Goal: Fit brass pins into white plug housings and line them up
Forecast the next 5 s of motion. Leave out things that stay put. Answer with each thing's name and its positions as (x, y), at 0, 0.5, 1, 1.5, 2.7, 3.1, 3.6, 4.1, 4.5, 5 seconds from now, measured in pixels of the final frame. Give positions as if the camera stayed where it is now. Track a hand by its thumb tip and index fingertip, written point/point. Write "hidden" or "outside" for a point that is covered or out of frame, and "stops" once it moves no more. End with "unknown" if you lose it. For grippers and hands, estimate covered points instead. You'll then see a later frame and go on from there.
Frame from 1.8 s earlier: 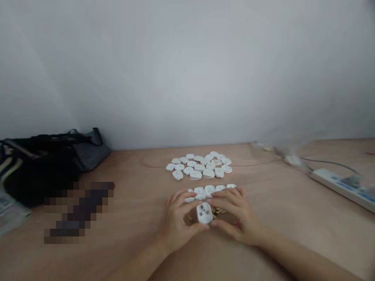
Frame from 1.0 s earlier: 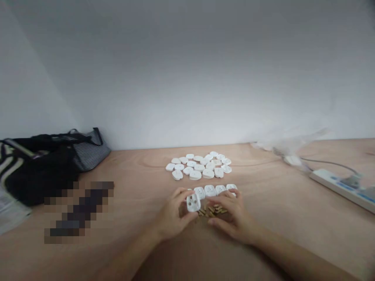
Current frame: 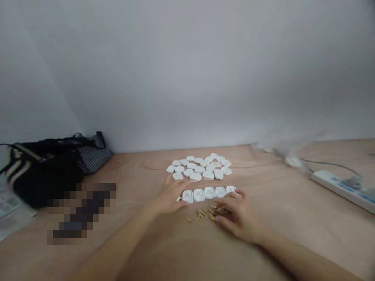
white plug housing: (187, 196) (207, 224) (210, 217) (208, 219) (214, 209) (213, 211) (213, 212) (207, 219) stops
brass pin: (189, 219) (193, 217) (197, 215) (202, 213) hidden hidden hidden hidden hidden hidden
left hand: (188, 203)/(195, 183) (210, 241)/(211, 211) (191, 220)/(196, 227) (197, 213)/(203, 214) (201, 220)/(203, 217) (194, 219)/(203, 219) (196, 217)/(197, 223) (201, 211)/(205, 212) (203, 212)/(206, 213) (209, 240)/(207, 206)
right hand: (218, 218)/(213, 205) (209, 247)/(202, 212) (212, 233)/(208, 209) (209, 237)/(206, 212) (213, 225)/(213, 203) (213, 227)/(212, 205) (213, 229)/(211, 206) (207, 240)/(202, 209) stops

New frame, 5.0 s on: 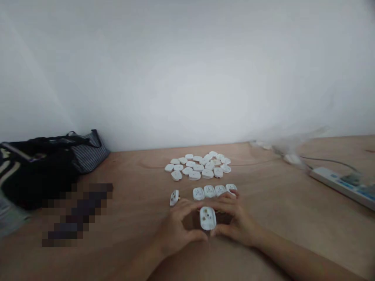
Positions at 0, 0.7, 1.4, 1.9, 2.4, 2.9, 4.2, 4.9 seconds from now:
white plug housing: (207, 218) (205, 217) (206, 218) (205, 216) (206, 219) (208, 219) (183, 194) (184, 194)
white plug housing: (199, 194) (199, 194) (199, 194) (199, 194) (199, 194) (199, 194) (196, 195) (212, 215)
left hand: (209, 242)/(206, 206) (208, 232)/(204, 207) (208, 235)/(206, 210) (210, 231)/(205, 207) (212, 233)/(206, 211) (214, 237)/(208, 208) (179, 200)/(180, 197) (196, 214)/(199, 219)
right hand: (209, 240)/(202, 209) (226, 209)/(224, 209) (221, 212)/(217, 214) (212, 216)/(212, 217) (209, 219)/(211, 220) (209, 244)/(202, 208) (196, 203)/(196, 190) (212, 231)/(211, 210)

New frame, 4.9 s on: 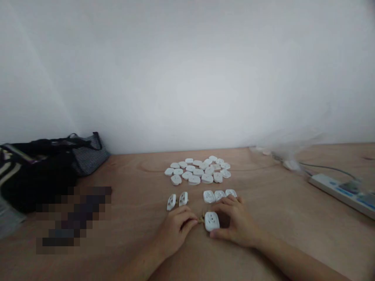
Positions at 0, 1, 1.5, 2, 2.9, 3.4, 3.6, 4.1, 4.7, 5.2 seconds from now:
white plug housing: (212, 222) (209, 225) (209, 225) (209, 225) (217, 216) (214, 219) (211, 225) (210, 229) (209, 233) (208, 228)
brass pin: hidden hidden hidden hidden (199, 222) (201, 214) (204, 218) (205, 220) hidden hidden
left hand: (196, 219)/(199, 225) (198, 220)/(204, 221) (202, 224)/(205, 225) (199, 226)/(211, 223) (195, 224)/(201, 221) (196, 215)/(199, 214) (202, 219)/(204, 221) (203, 221)/(205, 224) (208, 225)/(200, 222) (211, 250)/(208, 220)
right hand: (211, 238)/(211, 216) (207, 242)/(207, 221) (206, 244)/(206, 220) (207, 245)/(207, 221) (215, 231)/(214, 209) (212, 236)/(210, 213) (210, 245)/(207, 217) (208, 250)/(204, 219) (206, 257)/(201, 222) (208, 255)/(204, 217)

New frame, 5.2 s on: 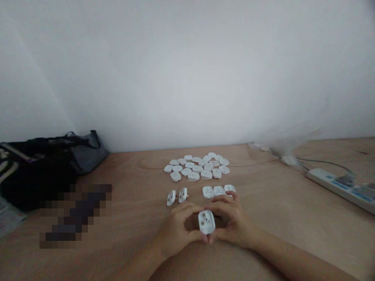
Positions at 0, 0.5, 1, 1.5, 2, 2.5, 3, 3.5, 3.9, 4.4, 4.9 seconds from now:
white plug housing: (206, 222) (203, 217) (204, 219) (203, 217) (204, 219) (203, 219) (208, 219) (197, 191) (193, 192) stops
white plug housing: (208, 192) (208, 192) (208, 192) (208, 192) (208, 192) (208, 192) (208, 192) (208, 192) (206, 191) (213, 198) (211, 216)
left hand: (209, 243)/(207, 215) (204, 231)/(202, 209) (205, 231)/(204, 211) (205, 228)/(202, 211) (207, 232)/(203, 212) (206, 229)/(203, 212) (210, 235)/(206, 209) (203, 237)/(207, 217) (200, 228)/(205, 212) (198, 219)/(203, 220) (199, 217)/(204, 219)
right hand: (206, 247)/(203, 211) (221, 217)/(221, 220) (215, 216)/(210, 221) (210, 232)/(201, 216) (213, 227)/(207, 218) (212, 228)/(207, 222) (209, 244)/(204, 209) (198, 198)/(196, 187) (203, 193)/(201, 183) (214, 208)/(215, 194) (214, 229)/(207, 212)

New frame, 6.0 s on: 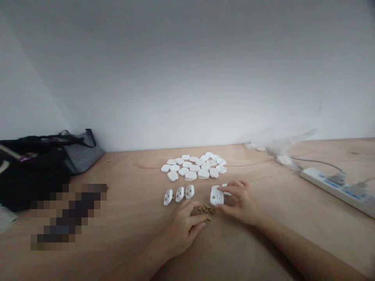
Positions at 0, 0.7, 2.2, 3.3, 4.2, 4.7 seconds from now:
white plug housing: (217, 196) (215, 203) (207, 215) (202, 214) stops
left hand: (204, 222)/(213, 217) (199, 212)/(199, 217) (206, 233)/(204, 199) (202, 228)/(203, 207) (205, 227)/(203, 206) (206, 226)/(203, 206)
right hand: (219, 206)/(217, 191) (216, 214)/(214, 198) (209, 232)/(208, 194) (215, 217)/(216, 219) (210, 211)/(206, 213) (209, 223)/(202, 212)

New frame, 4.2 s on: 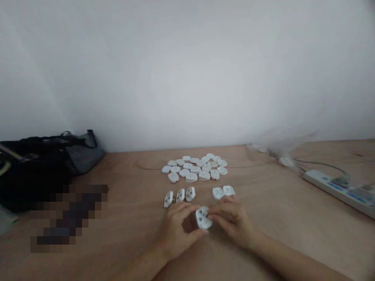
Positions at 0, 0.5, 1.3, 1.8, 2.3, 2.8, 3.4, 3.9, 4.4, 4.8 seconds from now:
white plug housing: (203, 218) (203, 217) (205, 218) (205, 192) (200, 192) stops
white plug housing: (218, 193) (218, 193) (218, 193) (218, 193) (217, 193) (217, 204) (208, 216) (209, 219) (209, 221) (211, 217)
brass pin: hidden hidden hidden hidden hidden (203, 220) (197, 214) (204, 218) stops
left hand: (205, 231)/(204, 209) (206, 230)/(203, 209) (208, 234)/(204, 210) (202, 229)/(208, 212) (202, 228)/(207, 211) (199, 220)/(204, 220) (194, 216)/(198, 216) (197, 222)/(207, 223) (203, 233)/(208, 232) (194, 217)/(202, 211)
right hand: (211, 215)/(206, 216) (209, 227)/(203, 215) (209, 242)/(203, 205) (206, 199)/(203, 185) (214, 199)/(210, 186) (219, 215)/(214, 200) (207, 233)/(206, 212) (207, 237)/(204, 213) (208, 238)/(204, 215) (210, 233)/(206, 211)

